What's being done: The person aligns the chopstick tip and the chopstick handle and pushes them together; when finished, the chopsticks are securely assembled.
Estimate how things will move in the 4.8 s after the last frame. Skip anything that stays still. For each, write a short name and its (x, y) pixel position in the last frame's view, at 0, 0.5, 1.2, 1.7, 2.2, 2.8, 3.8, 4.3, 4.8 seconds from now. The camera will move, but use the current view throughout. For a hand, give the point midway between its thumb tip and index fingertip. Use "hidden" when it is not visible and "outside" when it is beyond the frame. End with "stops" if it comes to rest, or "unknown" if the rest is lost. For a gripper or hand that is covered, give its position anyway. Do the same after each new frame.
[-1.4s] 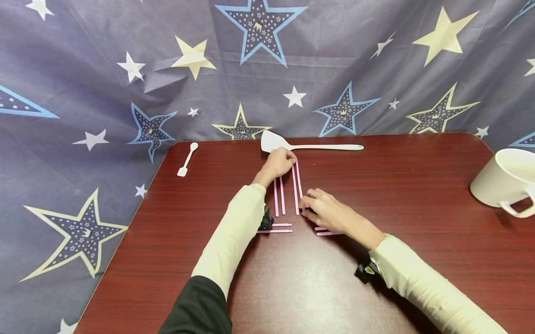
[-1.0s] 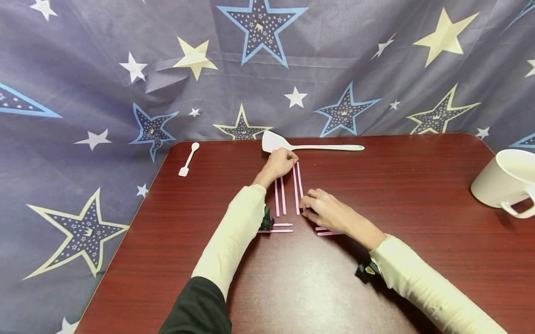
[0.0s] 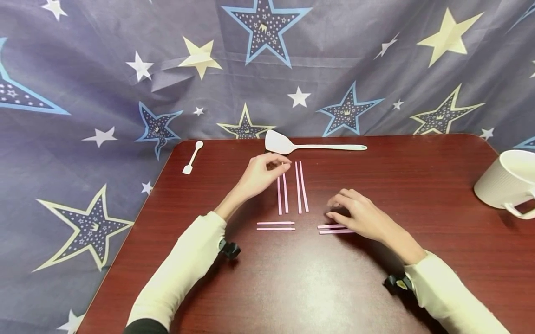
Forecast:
pink chopstick handle: (337, 231) (337, 231) (337, 231) (337, 231) (337, 231) (337, 231) (335, 233) (330, 230) (323, 230)
left hand: (284, 164) (262, 196) (253, 222) (254, 231) (256, 232) (256, 231) (255, 229) (257, 227) (258, 226)
right hand: (323, 211) (339, 220) (349, 228) (350, 232) (348, 233) (347, 233) (346, 235) (341, 231) (337, 232)

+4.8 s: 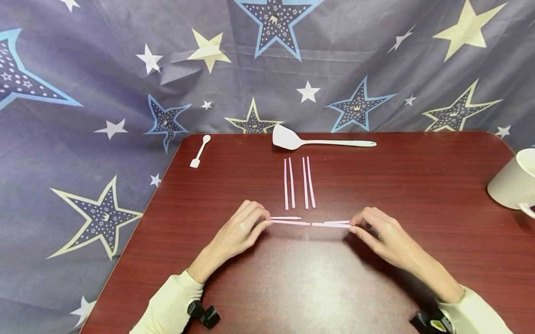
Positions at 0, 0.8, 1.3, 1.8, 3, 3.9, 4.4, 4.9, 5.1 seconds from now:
pink chopstick tip: (290, 223) (292, 223) (292, 221) (288, 212) (302, 197) (317, 196) stops
pink chopstick handle: (331, 225) (329, 226) (328, 227) (323, 228) (312, 236) stops
left hand: (265, 221) (266, 221) (267, 217) (265, 201) (290, 169) (316, 166) stops
right hand: (344, 228) (342, 228) (340, 230) (334, 237) (310, 260) stops

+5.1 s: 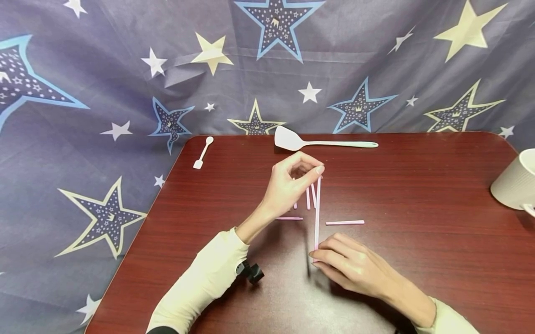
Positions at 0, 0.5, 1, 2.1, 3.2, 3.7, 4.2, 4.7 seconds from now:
pink chopstick tip: (318, 198) (320, 190) (323, 181) (326, 168) (323, 168) stops
pink chopstick handle: (317, 236) (320, 229) (324, 216) (328, 196) (325, 189) stops
left hand: (316, 168) (316, 162) (319, 155) (319, 146) (317, 151) (316, 153) (315, 155) (313, 156)
right hand: (307, 258) (312, 251) (317, 239) (322, 215) (319, 206) stops

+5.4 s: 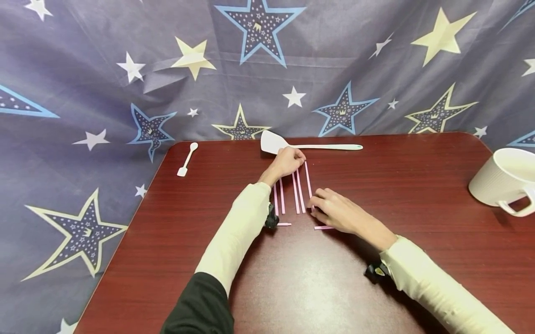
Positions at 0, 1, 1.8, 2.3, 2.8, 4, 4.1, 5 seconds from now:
pink chopstick tip: (283, 225) (283, 225) (283, 225) (283, 225) (283, 225) (265, 235) stops
left hand: (299, 158) (274, 178) (250, 217) (250, 230) (251, 228) (250, 226) (249, 226) (252, 222)
right hand: (306, 210) (330, 213) (342, 224) (343, 225) (342, 227) (345, 229) (345, 229) (342, 222)

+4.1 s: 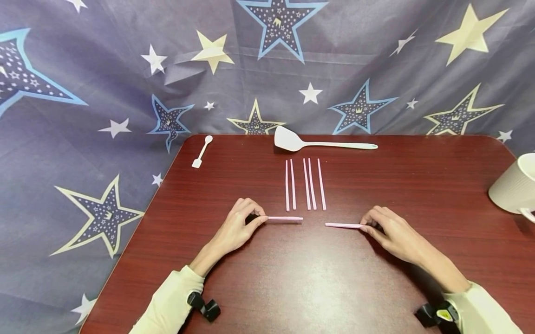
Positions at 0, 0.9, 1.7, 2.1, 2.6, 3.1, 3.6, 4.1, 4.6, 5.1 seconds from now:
pink chopstick tip: (284, 218) (291, 214) (293, 215) (293, 213) (292, 213) (292, 213) (290, 212) (287, 203) (299, 197) (308, 190)
pink chopstick handle: (344, 225) (339, 217) (334, 216) (334, 214) (333, 215) (333, 215) (330, 215) (326, 220) (317, 229) (313, 232)
left hand: (260, 218) (264, 214) (266, 215) (266, 214) (266, 212) (264, 212) (262, 210) (261, 192) (283, 177) (302, 170)
right hand: (356, 227) (354, 219) (349, 217) (350, 216) (349, 217) (350, 218) (348, 220) (336, 229) (319, 244) (309, 250)

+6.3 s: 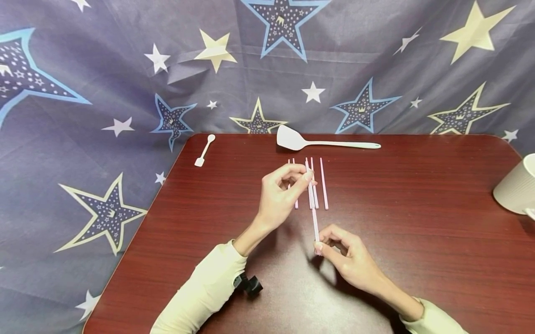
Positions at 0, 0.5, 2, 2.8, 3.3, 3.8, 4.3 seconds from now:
pink chopstick tip: (312, 188) (312, 188) (315, 187) (311, 184) (311, 184) (314, 180) (321, 169)
pink chopstick handle: (316, 229) (316, 228) (313, 229) (310, 229) (309, 227) (311, 222) (321, 212)
left hand: (305, 174) (307, 176) (311, 175) (309, 164) (309, 164) (311, 159) (315, 151)
right hand: (311, 245) (311, 244) (306, 243) (303, 245) (302, 243) (307, 237) (317, 229)

